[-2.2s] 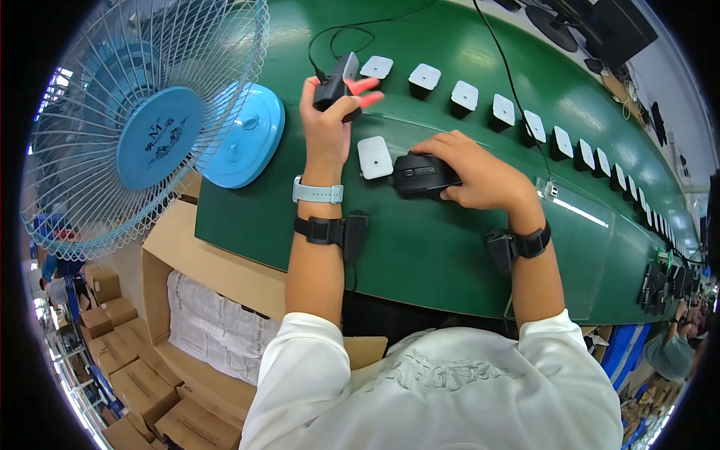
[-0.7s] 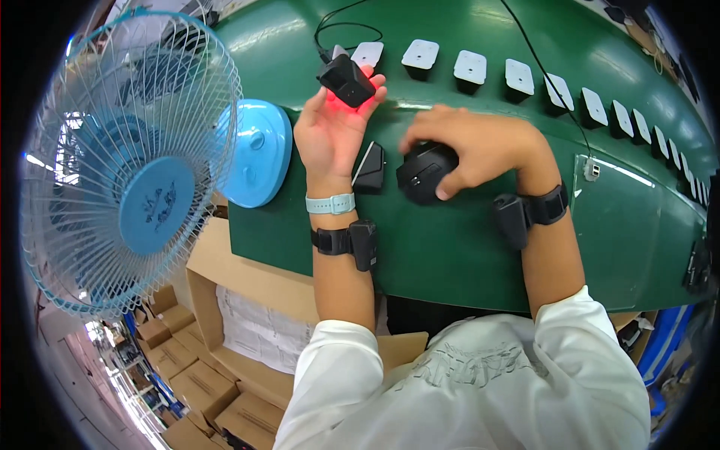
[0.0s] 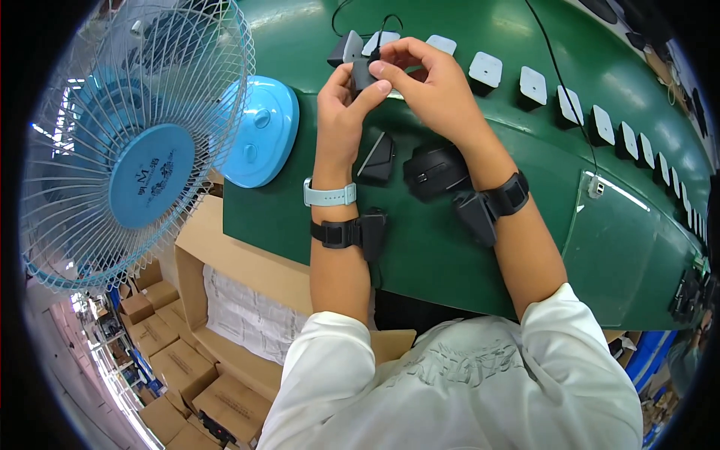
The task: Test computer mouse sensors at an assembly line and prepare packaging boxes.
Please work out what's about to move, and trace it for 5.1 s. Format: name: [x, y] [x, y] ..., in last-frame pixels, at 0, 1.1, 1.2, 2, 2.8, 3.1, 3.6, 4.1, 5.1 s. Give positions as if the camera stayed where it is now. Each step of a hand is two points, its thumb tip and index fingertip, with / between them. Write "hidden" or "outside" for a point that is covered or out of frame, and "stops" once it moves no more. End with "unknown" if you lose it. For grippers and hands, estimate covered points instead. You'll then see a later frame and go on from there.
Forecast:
black computer mouse: [435, 171] [435, 171] [435, 171] [435, 171] [453, 132] [424, 49] [398, 59] [445, 149] [483, 199]
black charging dock: [363, 77] [339, 123] stops
black charging dock: [345, 48] [361, 48] [373, 44] [386, 93] [374, 73] [404, 71] [406, 85] [369, 70] [452, 205]
black USB cable: [377, 49] [430, 26] [433, 25] [410, 45] [344, 34] [354, 42] [333, 63] [324, 44] [480, 93]
left hand: [382, 80]/[376, 71] [355, 78]/[343, 49] [369, 77]/[353, 47] [406, 113]/[385, 81] [372, 65]/[383, 34] [397, 92]/[376, 45] [381, 111]/[356, 49] [339, 78]/[351, 46] [443, 181]/[422, 150]
right hand: [375, 67]/[381, 62] [413, 37]/[411, 39] [415, 36]/[414, 37] [404, 60]/[404, 61] [482, 156]/[463, 83] [426, 92]/[442, 22] [414, 116]/[424, 31] [474, 160]/[442, 125] [466, 95]/[464, 103]

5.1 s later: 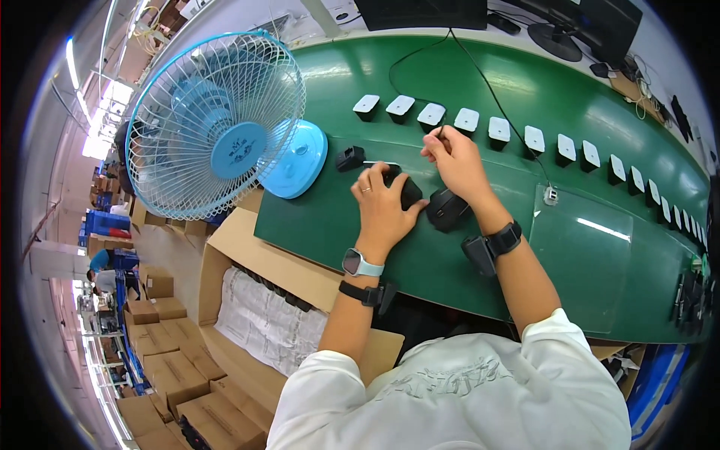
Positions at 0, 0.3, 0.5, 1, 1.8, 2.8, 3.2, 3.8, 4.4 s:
black computer mouse: [447, 209] [447, 209] [447, 209] [447, 209] [445, 181] [460, 156] [467, 189] [477, 188] [477, 188]
black charging dock: [385, 170] [360, 163] [378, 138] [396, 128] [384, 175] [403, 176] [403, 195] [395, 207] [402, 194]
black charging dock: [408, 192] [366, 170] stops
black USB cable: [438, 134] [412, 121] [405, 114] [419, 106] [362, 149] [375, 156] [380, 173] [408, 181] [439, 168]
left hand: [420, 201]/[404, 178] [378, 168]/[364, 145] [374, 149]/[361, 123] [396, 145]/[385, 121] [377, 179]/[378, 161] [390, 189]/[393, 156] [410, 201]/[401, 173] [405, 202]/[384, 192] [406, 192]/[389, 173]
right hand: [427, 136]/[429, 143] [404, 131]/[407, 133] [397, 116]/[398, 120] [407, 113]/[410, 119] [450, 199]/[431, 164] [462, 183]/[457, 136] [481, 194]/[462, 172] [397, 195]/[402, 196] [431, 160]/[429, 163]

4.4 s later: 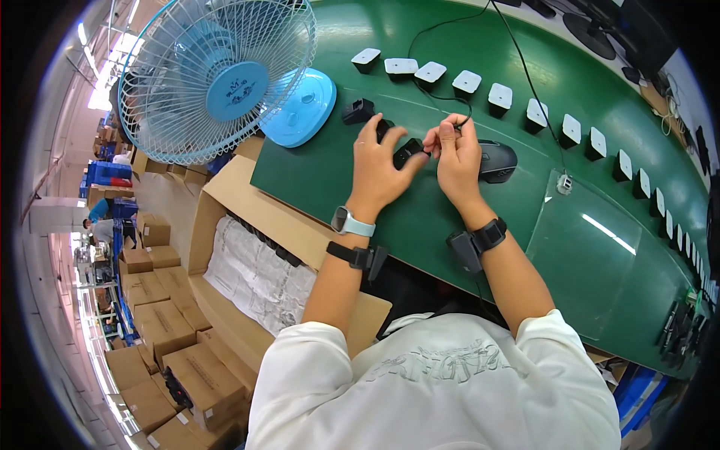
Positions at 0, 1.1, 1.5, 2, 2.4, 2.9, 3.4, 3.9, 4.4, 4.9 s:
black computer mouse: [495, 161] [495, 161] [495, 161] [495, 161] [472, 152] [422, 173] [411, 176] [449, 171] [481, 168] [489, 181]
black charging dock: [407, 153] [386, 140] stops
black charging dock: [366, 60] [368, 182] [384, 195] [389, 189] [404, 181] [398, 181] [386, 186] [384, 184] [395, 181] [403, 188]
black USB cable: [450, 130] [450, 160] [438, 174] [425, 157] [403, 140] [392, 145] [391, 92] [388, 92] [385, 139] [412, 145]
left hand: [411, 152]/[396, 129] [375, 177]/[377, 174] [411, 211]/[390, 195] [409, 197]/[398, 184] [396, 181]/[415, 167] [399, 195]/[404, 162] [388, 193]/[399, 163] [393, 199]/[397, 161] [370, 175]/[403, 166] [383, 179]/[411, 170]
right hand: [443, 122]/[440, 125] [413, 154]/[413, 153] [395, 176]/[399, 176] [409, 176]/[412, 167] [469, 164]/[479, 135] [406, 186]/[438, 152] [394, 192]/[429, 154] unknown

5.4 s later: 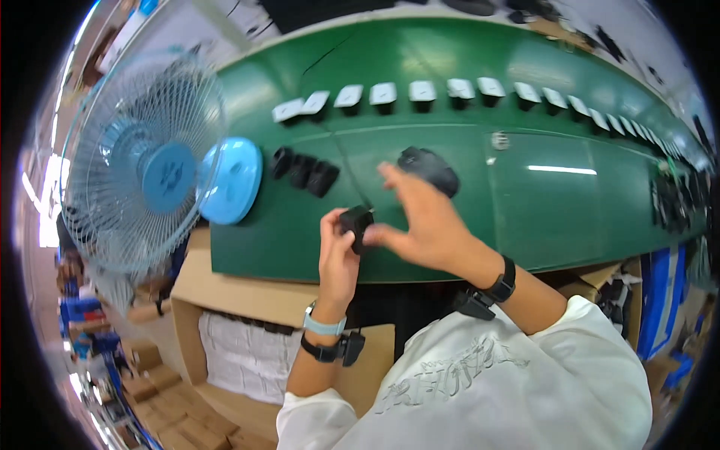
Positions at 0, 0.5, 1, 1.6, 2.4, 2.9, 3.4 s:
black charging dock: [357, 226] [635, 300] hidden hidden hidden hidden hidden
black charging dock: [288, 111] hidden hidden [339, 215] [340, 221] stops
black USB cable: [361, 195] [254, 212] [308, 192] [378, 168] [389, 171] [361, 180] [364, 187]
left hand: [346, 231]/[351, 209] [259, 100]/[269, 78] [314, 133]/[306, 112] [355, 221]/[332, 201] [367, 222]/[344, 202] [358, 230]/[333, 209] [362, 229]/[334, 209]
right hand: [376, 228]/[388, 171] [631, 304]/[634, 294] [639, 333]/[644, 331] [380, 184]/[374, 173] [368, 195]/[367, 189] [354, 200]/[352, 197] [357, 206]/[358, 206]

